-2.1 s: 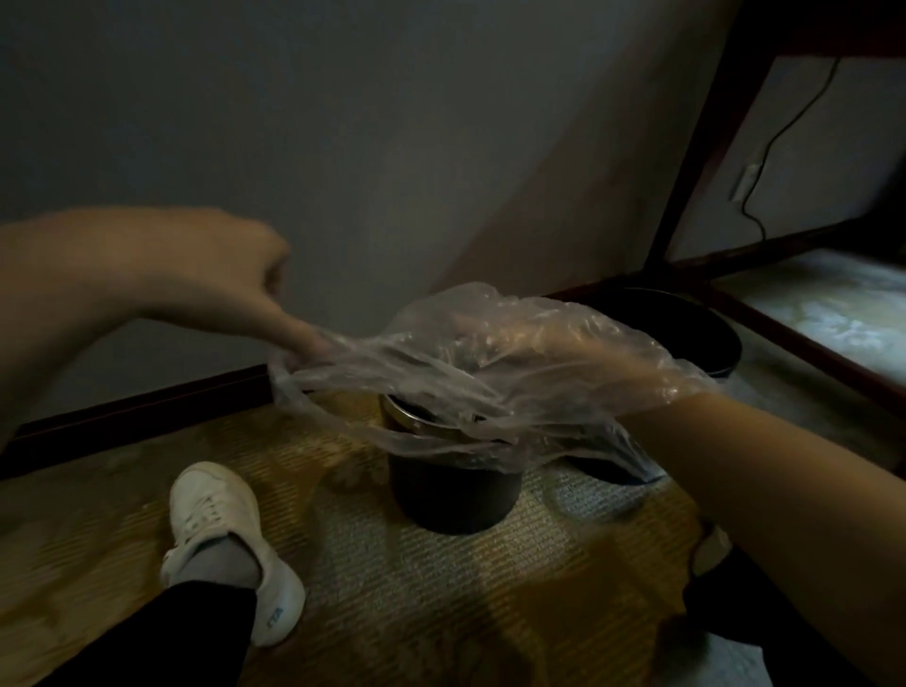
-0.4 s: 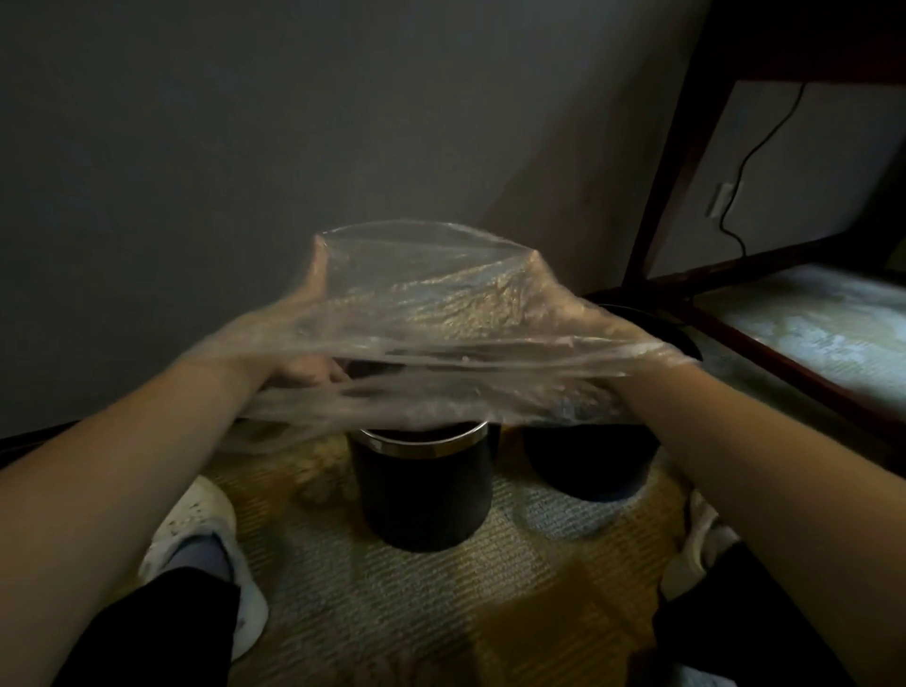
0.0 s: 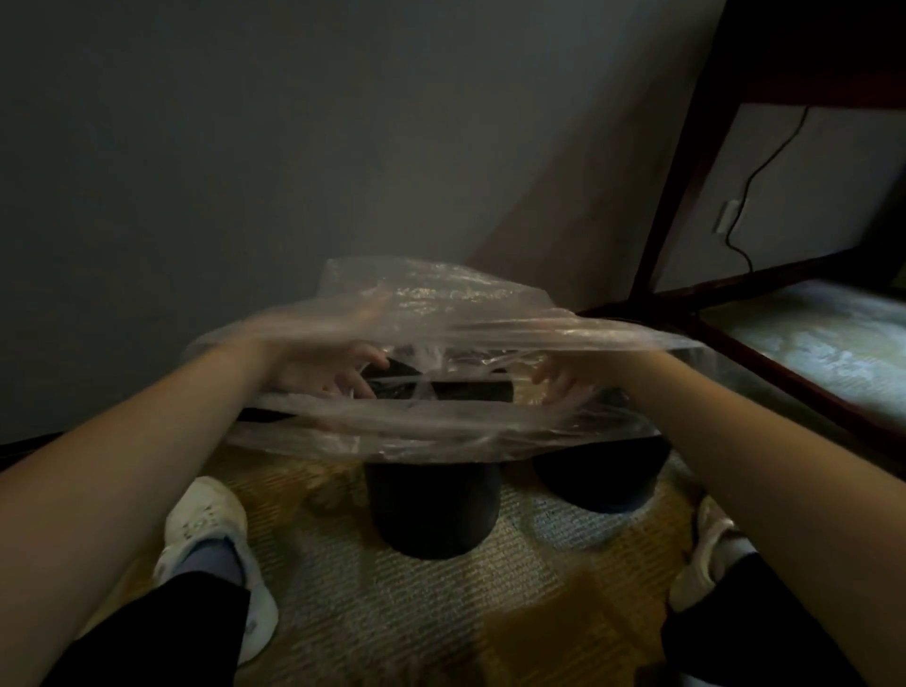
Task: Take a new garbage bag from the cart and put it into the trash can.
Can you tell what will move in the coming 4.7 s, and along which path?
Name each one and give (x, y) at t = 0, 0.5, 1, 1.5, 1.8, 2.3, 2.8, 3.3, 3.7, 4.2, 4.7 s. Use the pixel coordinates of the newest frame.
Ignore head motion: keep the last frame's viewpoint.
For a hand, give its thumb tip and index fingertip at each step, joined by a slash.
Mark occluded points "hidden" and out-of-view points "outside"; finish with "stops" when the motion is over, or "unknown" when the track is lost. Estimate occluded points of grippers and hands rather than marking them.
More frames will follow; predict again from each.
clear plastic garbage bag: hidden hidden (445, 385) (423, 377) (436, 378) (431, 395) (429, 380) (427, 389) (407, 404) (425, 390) (429, 407)

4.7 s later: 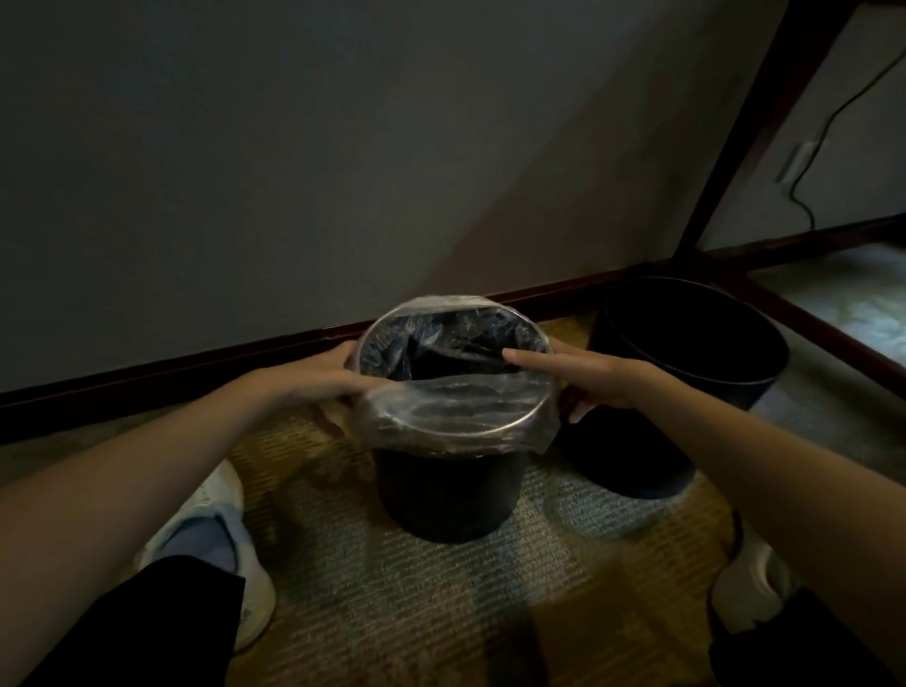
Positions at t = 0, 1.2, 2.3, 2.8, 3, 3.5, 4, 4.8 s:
clear plastic garbage bag: (453, 380) (449, 385) (460, 419) stops
plain black inner bucket: (668, 382) (668, 382) (668, 382) (684, 391) (690, 395) (781, 314) (650, 181) (467, 272)
left hand: (403, 388)/(385, 343) (371, 317)/(382, 325) (544, 412)/(521, 396) (649, 376)/(619, 364) (678, 368)/(656, 343) (614, 263)/(567, 255) (570, 187)/outside (455, 189)/(353, 103)
right hand: (503, 355)/(511, 343) (523, 278)/(495, 326) (702, 381)/(701, 352) (700, 394)/(693, 368) (703, 391)/(698, 372) (827, 316)/(847, 258) (765, 151)/(784, 24) (559, 215)/(549, 118)

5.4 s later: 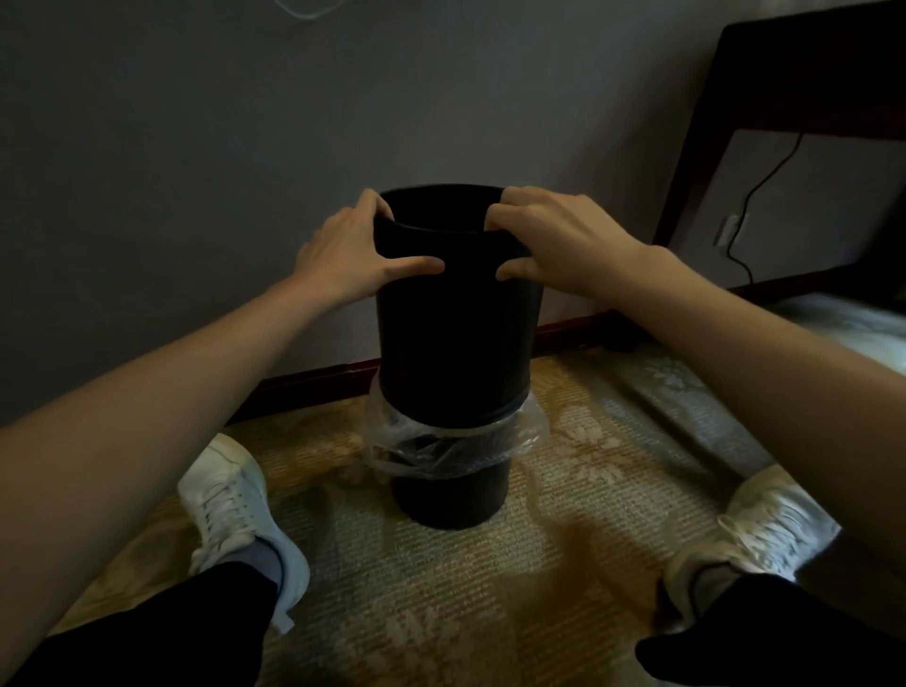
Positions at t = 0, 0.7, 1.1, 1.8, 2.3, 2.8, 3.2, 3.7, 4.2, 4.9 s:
clear plastic garbage bag: (453, 442) (453, 442) (453, 442) (453, 442) (453, 442) (453, 442) (450, 403) (455, 365) (522, 284) (704, 341)
plain black inner bucket: (456, 307) (455, 307) (524, 265) (668, 373) (635, 453) (625, 471) stops
left hand: (445, 264)/(391, 225) (449, 265)/(393, 224) (526, 225)/(462, 177) (681, 353)/(615, 299) (620, 444)/(583, 403) (469, 364)/(455, 363) (394, 370)/(374, 396) (387, 309)/(377, 330) (427, 203)/(429, 228) (590, 257)/(581, 285)
right hand: (496, 268)/(485, 222) (504, 270)/(493, 225) (588, 231)/(583, 177) (730, 364)/(721, 325) (683, 472)/(675, 442) (560, 370)/(585, 380) (513, 373)/(531, 381) (539, 326)/(550, 342) (634, 218)/(636, 255) (826, 268)/(816, 302)

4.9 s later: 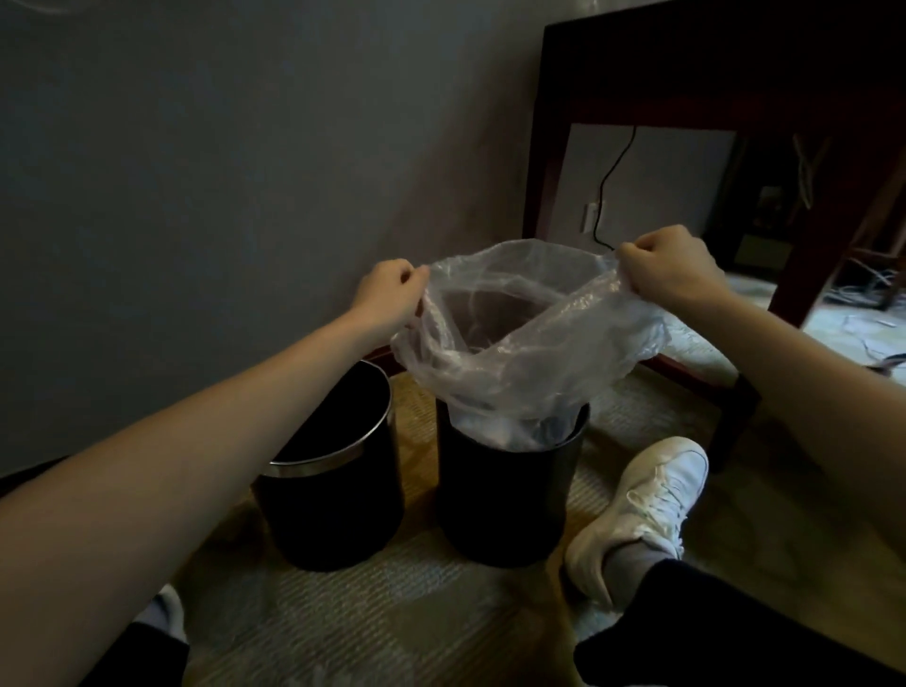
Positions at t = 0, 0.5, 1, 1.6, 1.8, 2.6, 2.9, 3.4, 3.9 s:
clear plastic garbage bag: (524, 340) (534, 363) (526, 361) (503, 409) (503, 409) (506, 430) stops
black trash can with silver rim: (328, 475) (328, 475) (328, 475) (328, 475) (328, 475) (328, 475) (328, 475) (325, 462) (311, 374)
left hand: (422, 264)/(415, 295) (447, 300)/(438, 324) (439, 298)/(429, 315) (469, 374)/(453, 364) (471, 387)/(447, 401) (465, 388)/(438, 353) (351, 364)/(345, 351) (240, 430)/(236, 444) (213, 326)/(203, 354)
right hand: (626, 253)/(625, 286) (617, 310)/(632, 340) (521, 378)/(510, 375) (496, 426)/(505, 418) (490, 431)/(496, 431) (503, 395)/(501, 393) (412, 374)/(418, 379) (387, 407)/(391, 400) (384, 315)/(403, 322)

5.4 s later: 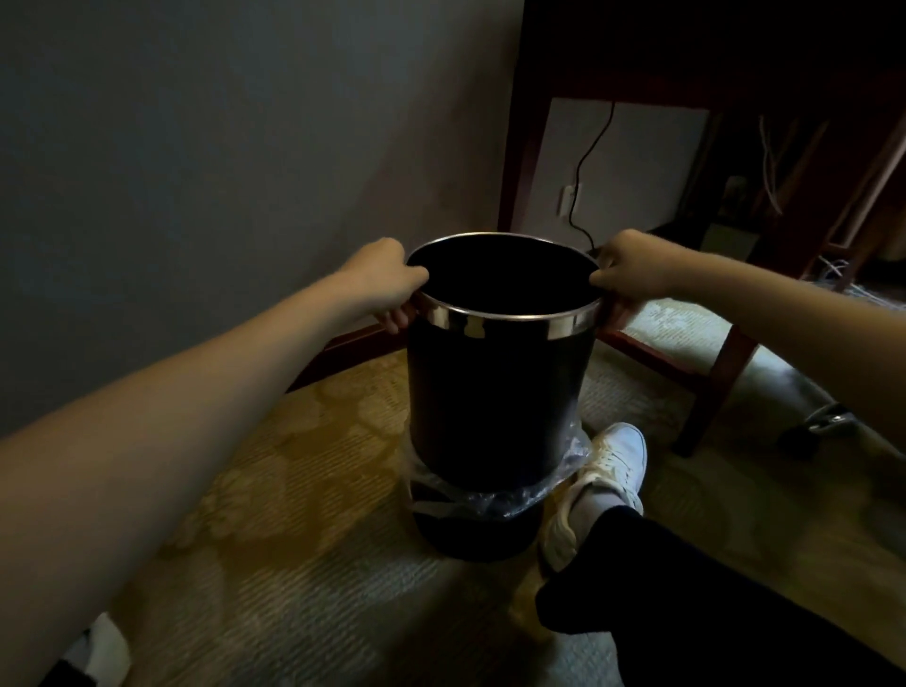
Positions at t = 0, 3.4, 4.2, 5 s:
clear plastic garbage bag: (495, 489) (479, 398) (467, 400) (467, 400)
black trash can with silver rim: (500, 361) (460, 451) (466, 444) (466, 444)
left hand: (416, 276)/(408, 302) (393, 394)/(387, 403) (436, 419)/(400, 432) (493, 331)/(486, 342)
right hand: (597, 279)/(608, 297) (459, 453)/(452, 448) (593, 451)/(575, 423) (515, 328)/(510, 325)

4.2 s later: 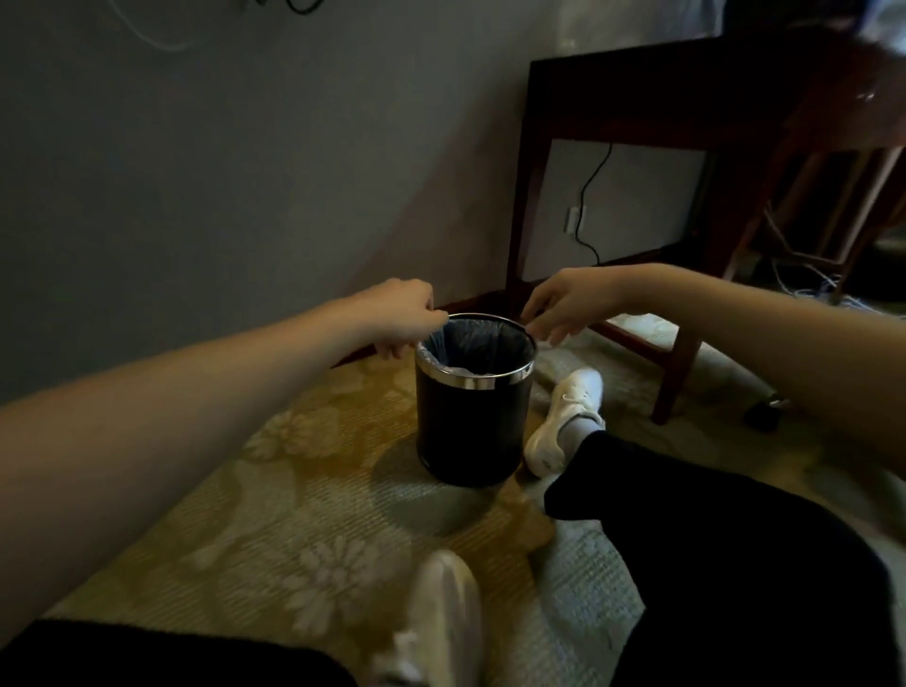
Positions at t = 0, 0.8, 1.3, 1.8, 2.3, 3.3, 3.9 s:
left hand: (444, 311)/(425, 323) (492, 299)/(488, 308) (483, 129)/(487, 139) outside unknown
right hand: (526, 329)/(524, 324) (511, 300)/(507, 298) (485, 142)/(481, 144) outside unknown

